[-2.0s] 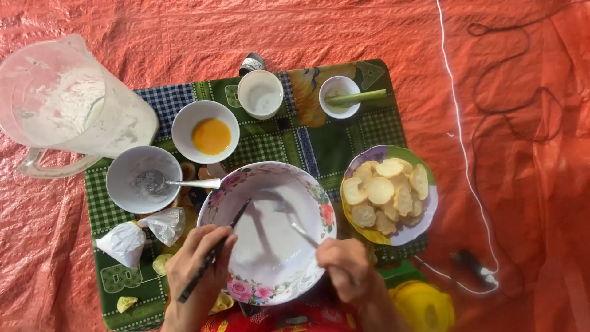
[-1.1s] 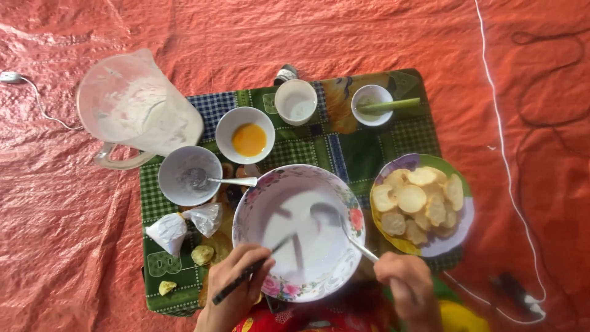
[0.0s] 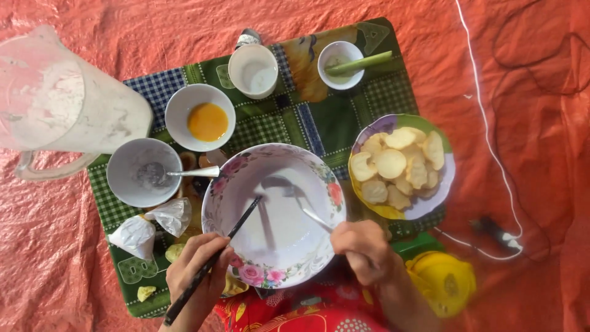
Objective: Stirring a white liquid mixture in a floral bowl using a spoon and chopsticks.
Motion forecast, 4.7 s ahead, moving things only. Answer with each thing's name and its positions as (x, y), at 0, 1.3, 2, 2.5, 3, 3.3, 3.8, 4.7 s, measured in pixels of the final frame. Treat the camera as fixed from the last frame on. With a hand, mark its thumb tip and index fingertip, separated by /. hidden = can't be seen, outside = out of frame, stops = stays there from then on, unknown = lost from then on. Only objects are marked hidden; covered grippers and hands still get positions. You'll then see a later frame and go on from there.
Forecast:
metal stirring spoon: (313, 216) (329, 214) (306, 232) (309, 237) (315, 241) (314, 220) (310, 214) (304, 239)
black chopsticks: (214, 258) (196, 262) (203, 274) (203, 274) (204, 279) (200, 268) (201, 273) (203, 271)
left hand: (229, 250)/(227, 242) (214, 253)/(210, 244) (225, 265)/(223, 256) (225, 266)/(223, 260) (223, 271)/(224, 265) (217, 254)/(213, 249) (218, 261)/(215, 255) (202, 276)/(201, 273)
right hand: (347, 244)/(339, 252) (364, 240)/(357, 249) (342, 254)/(334, 265) (343, 254)/(339, 267) (354, 262)/(346, 272) (344, 249)/(337, 257) (335, 236)/(326, 247) (346, 266)/(341, 277)

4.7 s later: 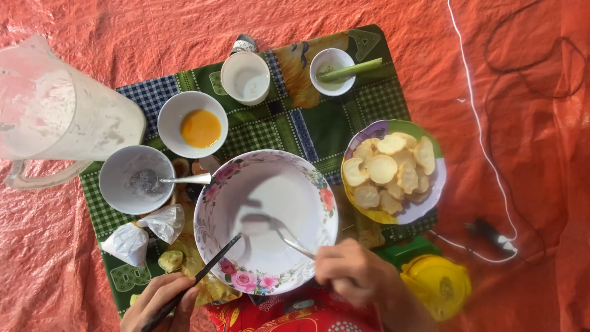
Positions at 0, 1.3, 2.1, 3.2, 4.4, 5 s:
metal stirring spoon: (295, 246) (331, 248) (318, 259) (321, 252) (329, 250) (337, 236)
black chopsticks: (195, 279) (218, 267) (207, 283) (211, 280) (217, 290) (219, 284)
left hand: (195, 284)/(194, 281) (227, 262)/(226, 261) (219, 278)/(214, 271) (222, 273)/(219, 269) (230, 284)/(226, 281) (236, 278)/(232, 270)
right hand: (337, 272)/(331, 284) (361, 268)/(356, 283) (349, 278)/(352, 294) (356, 273)/(356, 287) (363, 273)/(361, 286) (369, 264)/(365, 277)

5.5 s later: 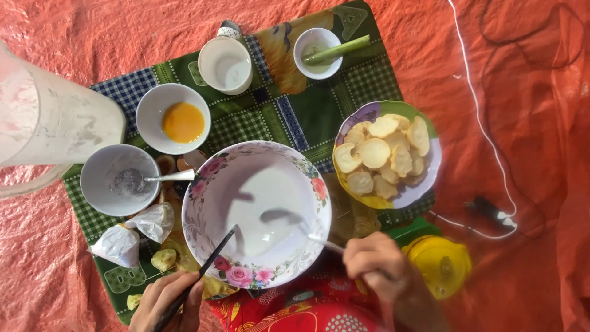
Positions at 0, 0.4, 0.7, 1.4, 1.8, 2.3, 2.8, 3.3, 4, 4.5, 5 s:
metal stirring spoon: (321, 241) (291, 232) (319, 217) (285, 217) (321, 220) (314, 240) (294, 247) (298, 231) (313, 243) (300, 236) (305, 227)
black chopsticks: (195, 279) (195, 278) (201, 278) (199, 274) (189, 277) (183, 277) (186, 281) (192, 262) (195, 274) (190, 271) (190, 263)
left hand: (199, 280)/(197, 273) (195, 284)/(191, 277) (206, 274)/(205, 271) (196, 282)/(194, 275) (186, 285)/(183, 281) (178, 284)/(177, 279) (184, 286)/(178, 278) (207, 247)/(200, 246) (204, 272)/(197, 266) (201, 266)/(195, 258) (199, 249)/(196, 247)
right hand: (358, 263)/(356, 278) (329, 255)/(320, 268) (349, 243)/(345, 256) (320, 245)/(313, 255) (357, 250)/(354, 261) (351, 271)/(354, 280) (333, 270)/(334, 282) (335, 263)/(331, 274) (352, 270)/(351, 283) (339, 263)/(334, 277) (345, 256)/(336, 268)

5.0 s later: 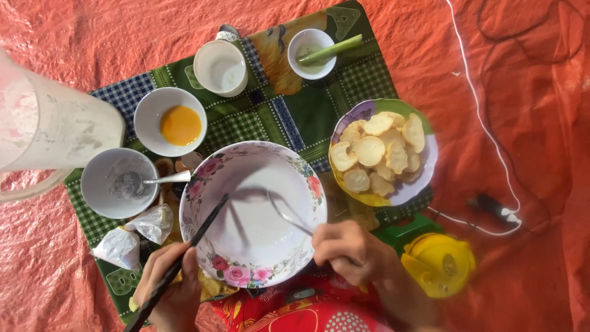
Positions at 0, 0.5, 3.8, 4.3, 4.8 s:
metal stirring spoon: (292, 223) (286, 217) (307, 224) (307, 212) (294, 234)
black chopsticks: (181, 261) (178, 253) (200, 262) (209, 251) (215, 248)
left hand: (190, 247)/(187, 245) (189, 242)/(184, 239) (213, 251)/(214, 250) (215, 247)/(215, 246) (220, 244)/(217, 245)
right hand: (332, 251)/(323, 263) (321, 245)/(313, 257) (364, 227)/(363, 237) (365, 214)/(369, 224) (318, 253)/(322, 268)

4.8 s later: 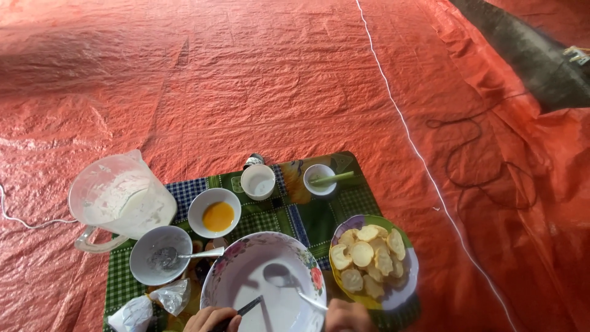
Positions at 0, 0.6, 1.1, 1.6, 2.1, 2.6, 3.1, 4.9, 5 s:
metal stirring spoon: (307, 298) (289, 306) (290, 310) (277, 303) (287, 297) (288, 286) (299, 295) (317, 302) (292, 304)
black chopsticks: (233, 316) (212, 329) outside outside (207, 331) (213, 319) (218, 324) outside outside
left hand: (239, 313)/(235, 314) (226, 315)/(225, 312) (230, 324)/(228, 323) (208, 331)/outside (224, 316)/(222, 318) (228, 304)/(225, 305) (232, 313)/(231, 313) (227, 327)/(224, 328) (218, 321)/(218, 322)
right hand: (326, 314)/outside outside outside (307, 328)/outside (312, 328)/outside (313, 315)/(306, 325) (324, 323)/outside (356, 313)/(355, 328) outside

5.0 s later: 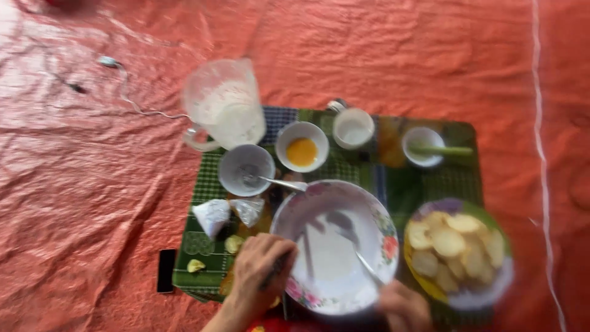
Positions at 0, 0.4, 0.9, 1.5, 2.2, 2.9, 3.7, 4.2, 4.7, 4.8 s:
metal stirring spoon: (365, 263) (390, 258) (399, 266) (396, 257) (369, 261) (402, 287) (391, 256) (396, 252) (414, 263) (391, 250)
black chopsticks: (279, 263) (286, 259) (292, 265) (291, 256) (285, 253) (295, 272) (304, 251) (290, 253) (300, 256) (297, 250)
left hand: (296, 250)/(295, 251) (302, 253)/(299, 251) (308, 261)/(306, 258) (307, 256)/(303, 248) (299, 249)/(296, 246) (297, 275)/(295, 267) (317, 253)/(312, 247) (302, 255)/(296, 248) (317, 256)/(311, 251) (311, 247)/(306, 243)
right hand: (390, 305)/(377, 312) (409, 299)/(400, 311) (420, 311)/(410, 322) (411, 298)/(404, 308) (395, 300)/(388, 309) (423, 322)/outside (412, 299)/(402, 305) (412, 291)/(404, 298) (430, 302)/(421, 310) (406, 291)/(398, 297)

